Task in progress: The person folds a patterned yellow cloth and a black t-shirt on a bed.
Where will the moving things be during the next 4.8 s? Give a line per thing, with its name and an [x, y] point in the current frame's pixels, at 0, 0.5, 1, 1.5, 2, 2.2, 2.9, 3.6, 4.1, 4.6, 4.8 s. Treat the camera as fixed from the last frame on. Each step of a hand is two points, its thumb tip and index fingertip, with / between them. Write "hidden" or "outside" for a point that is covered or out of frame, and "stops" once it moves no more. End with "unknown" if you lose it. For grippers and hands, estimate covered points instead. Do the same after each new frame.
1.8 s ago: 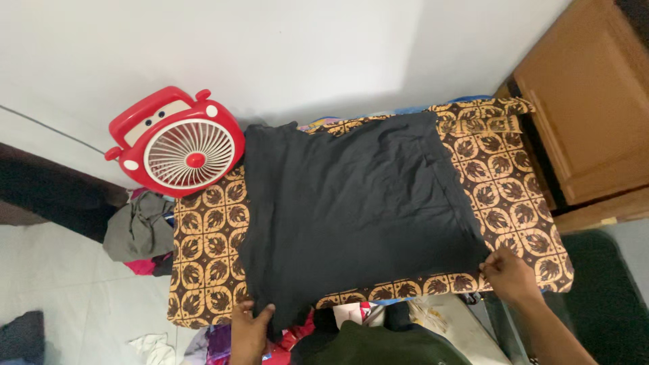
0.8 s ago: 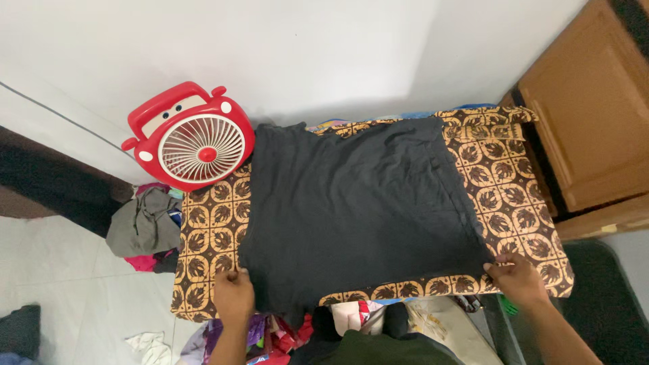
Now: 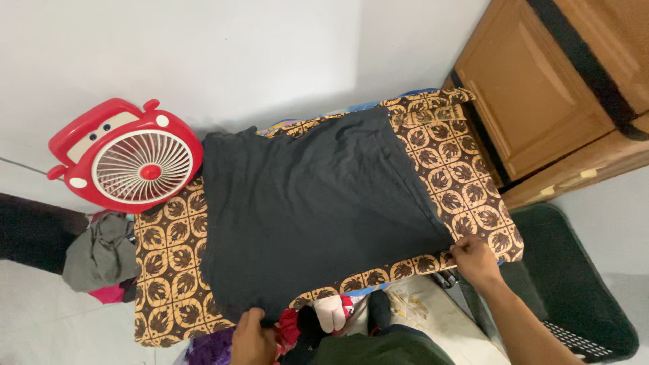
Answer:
black Gucci t-shirt: [316, 211] [318, 207] [322, 223] [308, 230] [305, 222] [314, 223] [319, 207] [304, 207] [302, 210] [298, 205] [291, 202]
left hand: [267, 329]/[264, 314] [259, 338]/[260, 318] [249, 339]/[241, 327] outside/[213, 359] [234, 357]/[232, 336] [222, 349]/[228, 334] [241, 283]/[228, 281] [196, 273]/[196, 267] [201, 283]/[202, 281] [174, 273]/[176, 274] [106, 235]/[115, 234]
right hand: [454, 248]/[458, 248] [414, 257]/[419, 243] [276, 326]/[271, 313] [281, 341]/[275, 334] [275, 327]/[268, 317] [283, 327]/[282, 318] [425, 260]/[423, 239] [421, 200]/[420, 199] [417, 213]/[418, 210] [423, 204]/[419, 201] [453, 167]/[441, 161]

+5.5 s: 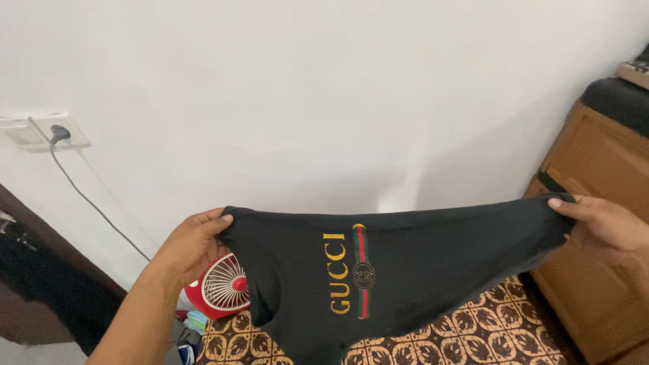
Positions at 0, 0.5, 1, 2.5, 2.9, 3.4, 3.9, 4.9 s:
black Gucci t-shirt: [390, 272] [383, 271] [361, 267] [384, 259] [381, 253] [381, 250] [378, 253] [324, 264]
left hand: [230, 216]/[241, 215] [210, 217]/[220, 215] [195, 232]/[202, 217] [220, 221]/[226, 209] [213, 217]/[220, 202] [210, 211]/[215, 207] [195, 207]/[204, 209] [227, 126]/[239, 126]
right hand: [554, 199]/[543, 210] [543, 208]/[542, 201] [533, 218]/[526, 200] [560, 210]/[559, 195] [564, 205]/[560, 191] [561, 206]/[560, 202] [568, 215]/[567, 214] outside

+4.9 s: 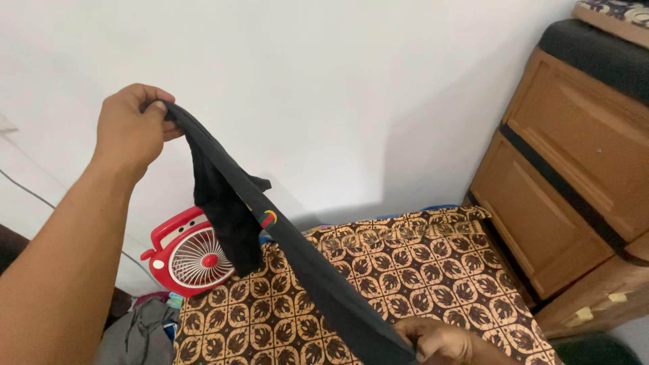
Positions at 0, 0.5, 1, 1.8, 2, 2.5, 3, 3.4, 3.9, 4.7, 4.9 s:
black Gucci t-shirt: [289, 243] [284, 258] [314, 225] [311, 237] [312, 240] [315, 233] [327, 240] [322, 242] [317, 249] [338, 260] [338, 233]
left hand: [157, 104]/[172, 103] [143, 95]/[156, 94] [113, 111]/[128, 114] [126, 143]/[140, 148] [130, 149]/[143, 153] [134, 161]/[146, 164] [143, 198]/[154, 201] [142, 203]/[154, 207] [143, 208]/[154, 207] [188, 213]/[193, 211] [193, 183]/[197, 182]
right hand: [424, 358]/[413, 348] [419, 323]/[415, 314] [478, 197]/[473, 181] [449, 207]/[437, 203] [458, 204]/[448, 199] [470, 194]/[459, 190] [496, 179]/[491, 175] [489, 189]/[485, 183] [481, 195]/[473, 186] [476, 203]/[469, 199] [475, 169]/[473, 159]

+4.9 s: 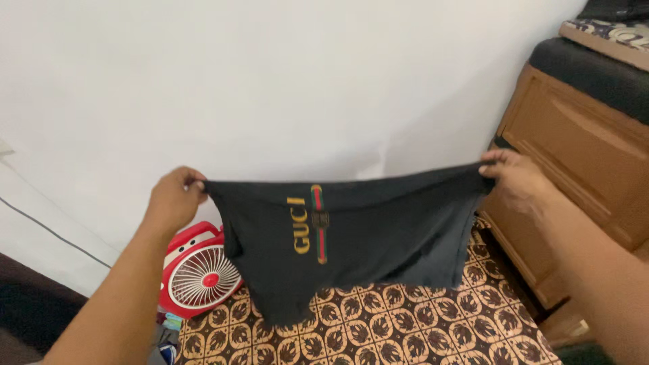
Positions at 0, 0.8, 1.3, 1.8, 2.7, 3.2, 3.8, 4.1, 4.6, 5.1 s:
black Gucci t-shirt: [343, 233] [346, 291] [343, 295] [345, 296] [353, 205] [344, 77] [332, 220] [346, 240] [324, 185] [357, 311]
left hand: [197, 182]/[201, 181] outside [271, 342]/[270, 330] [307, 333]/[315, 318] [230, 195]/[223, 183] [145, 11]/outside [174, 145]/[186, 142] [196, 167]/[197, 168] [155, 226]/[160, 205] outside
right hand: [483, 168]/[481, 158] [474, 327]/[471, 303] [452, 310]/[445, 292] [451, 302]/[447, 297] [526, 138]/[535, 135] [597, 46]/outside [582, 115]/[557, 124] [521, 134]/[510, 141] [542, 171]/[522, 158] [514, 359]/[494, 334]

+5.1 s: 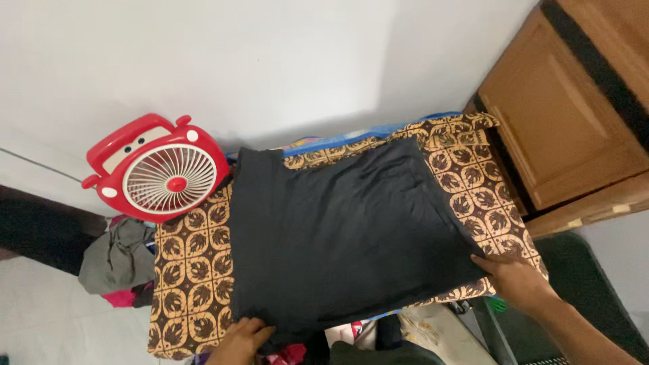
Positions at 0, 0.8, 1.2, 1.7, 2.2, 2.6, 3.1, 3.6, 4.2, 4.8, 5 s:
black Gucci t-shirt: [345, 241] [341, 233] [332, 235] [332, 240] [337, 264] [333, 254] [332, 252] [341, 245] [339, 243] [354, 244] [360, 251]
left hand: [257, 349]/[273, 326] [250, 274]/[247, 281] [237, 304]/[238, 303] [225, 322]/[227, 322] [221, 356]/[219, 348] [270, 293]/[266, 275] [294, 292]/[299, 288] [291, 294]/[297, 284] [296, 288]/[298, 282] [320, 324]/[321, 324] [326, 332]/[324, 335]
right hand: [491, 277]/[475, 255] [457, 222]/[460, 222] [447, 239]/[445, 233] [442, 244]/[441, 237] [463, 272]/[457, 260] [451, 269]/[458, 265] [445, 274]/[437, 269] [413, 190]/[413, 183] [432, 234]/[426, 226] [496, 294]/[485, 282] [513, 309]/[510, 302]

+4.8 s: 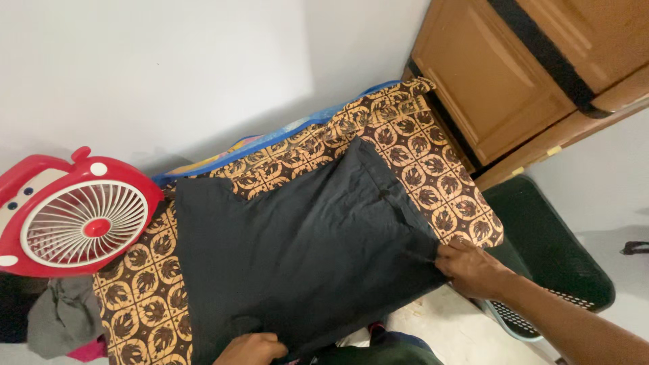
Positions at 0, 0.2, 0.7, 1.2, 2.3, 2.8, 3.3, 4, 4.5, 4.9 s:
black Gucci t-shirt: [302, 259] [311, 262] [314, 257] [302, 238] [265, 253] [232, 245] [145, 266] [146, 184] [71, 162] [170, 246]
left hand: [279, 358]/[281, 356] [289, 361]/[289, 363] [275, 353]/[276, 344] [244, 322]/[252, 301] [150, 322]/[147, 298] [11, 281]/[15, 275] outside outside unknown
right hand: [453, 279]/[441, 268] [471, 290]/[467, 283] [470, 294]/[461, 273] [461, 299]/[455, 293] [412, 209]/[401, 204] [422, 153]/[407, 123] outside outside unknown

